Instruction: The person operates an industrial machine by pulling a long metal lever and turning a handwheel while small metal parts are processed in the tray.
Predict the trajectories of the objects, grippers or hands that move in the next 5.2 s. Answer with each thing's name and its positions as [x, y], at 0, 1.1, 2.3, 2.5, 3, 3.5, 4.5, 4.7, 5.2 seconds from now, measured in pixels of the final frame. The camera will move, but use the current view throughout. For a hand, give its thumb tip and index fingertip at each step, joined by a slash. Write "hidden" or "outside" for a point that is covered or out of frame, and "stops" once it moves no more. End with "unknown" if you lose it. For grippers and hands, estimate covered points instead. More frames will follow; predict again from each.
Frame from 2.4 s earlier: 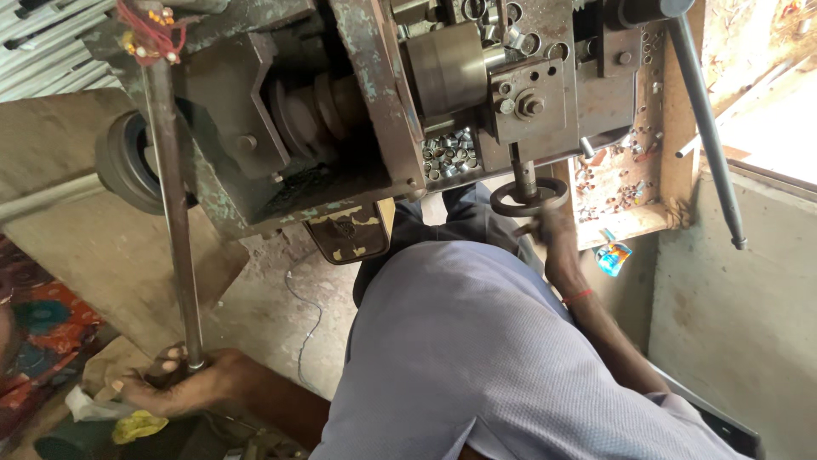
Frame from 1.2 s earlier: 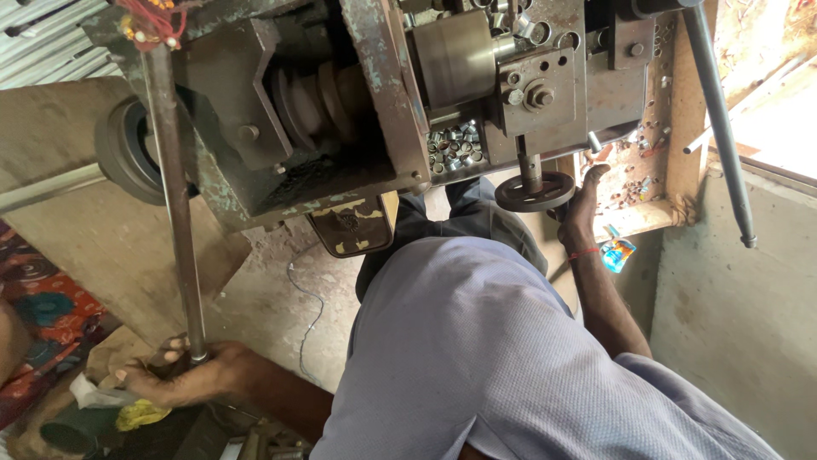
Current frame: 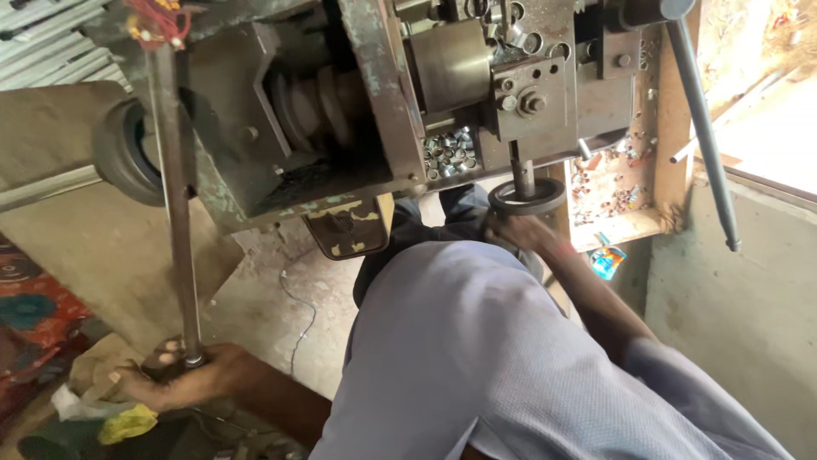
left hand: [163, 351]/[125, 373] [155, 345]/[109, 372] [151, 362]/[109, 369] [164, 347]/[122, 373] [164, 351]/[125, 361] [179, 344]/[133, 379] [133, 376]/[119, 361] [143, 378]/[110, 366] [120, 380]/[120, 352]
right hand: [495, 226]/[496, 219] [588, 184]/[544, 191] [584, 154]/[526, 170] [594, 163]/[533, 175] [538, 205]/[529, 207] [496, 202]/[490, 198] [591, 166]/[549, 196] [594, 158]/[543, 186] [584, 152]/[525, 170]

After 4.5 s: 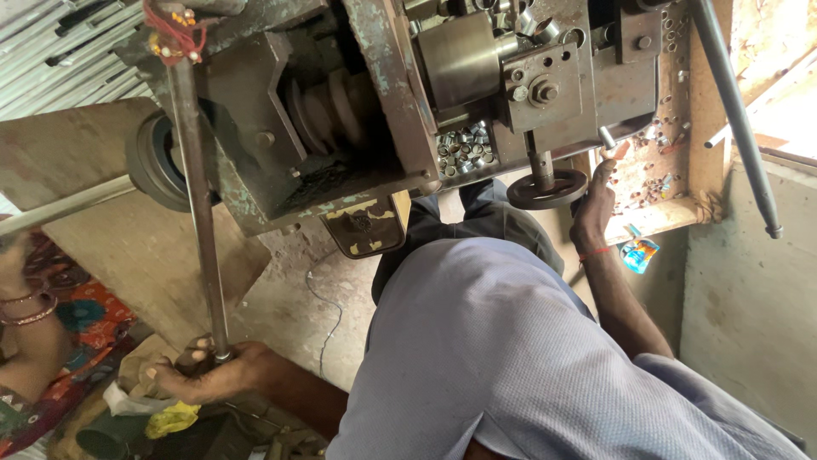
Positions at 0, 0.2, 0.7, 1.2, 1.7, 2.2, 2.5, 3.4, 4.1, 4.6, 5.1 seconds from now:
left hand: [171, 373]/[159, 359] [180, 375]/[150, 363] [160, 377]/[160, 350] [195, 355]/[162, 363] [218, 340]/[178, 371] [173, 373]/[148, 363] [188, 370]/[152, 367] [193, 362]/[153, 369] [175, 375]/[150, 360] [152, 375]/[161, 360] [192, 349]/[154, 371]
right hand: [615, 155]/[572, 188] [619, 147]/[566, 178] [608, 141]/[546, 162] [527, 183]/[523, 180] [527, 184]/[528, 170] [553, 185]/[549, 176] [598, 172]/[561, 182] [598, 169]/[560, 185] [533, 209]/[537, 200] [544, 202]/[532, 201] [589, 180]/[557, 191]

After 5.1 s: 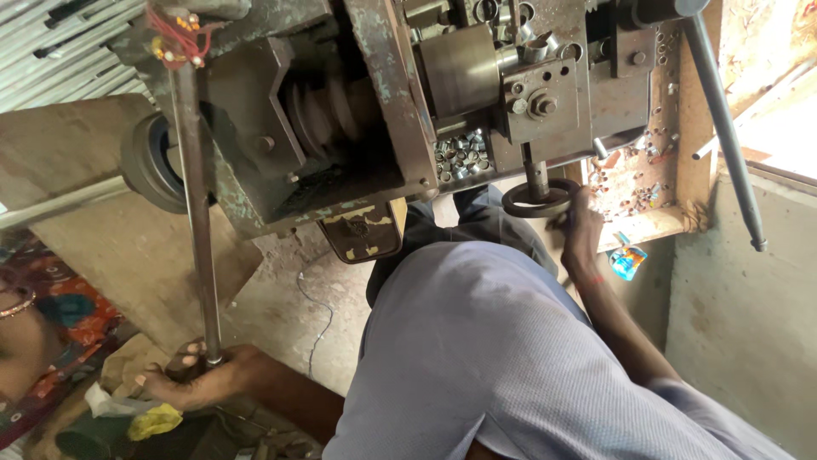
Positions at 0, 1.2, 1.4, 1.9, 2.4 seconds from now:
left hand: [182, 352]/[142, 374] [182, 354]/[147, 376] [188, 359]/[146, 374] [214, 347]/[174, 373] [187, 349]/[148, 377]
right hand: [582, 190]/[550, 198] [500, 213]/[495, 211] [561, 196]/[550, 189] [532, 196]/[539, 176] [540, 220]/[532, 216]

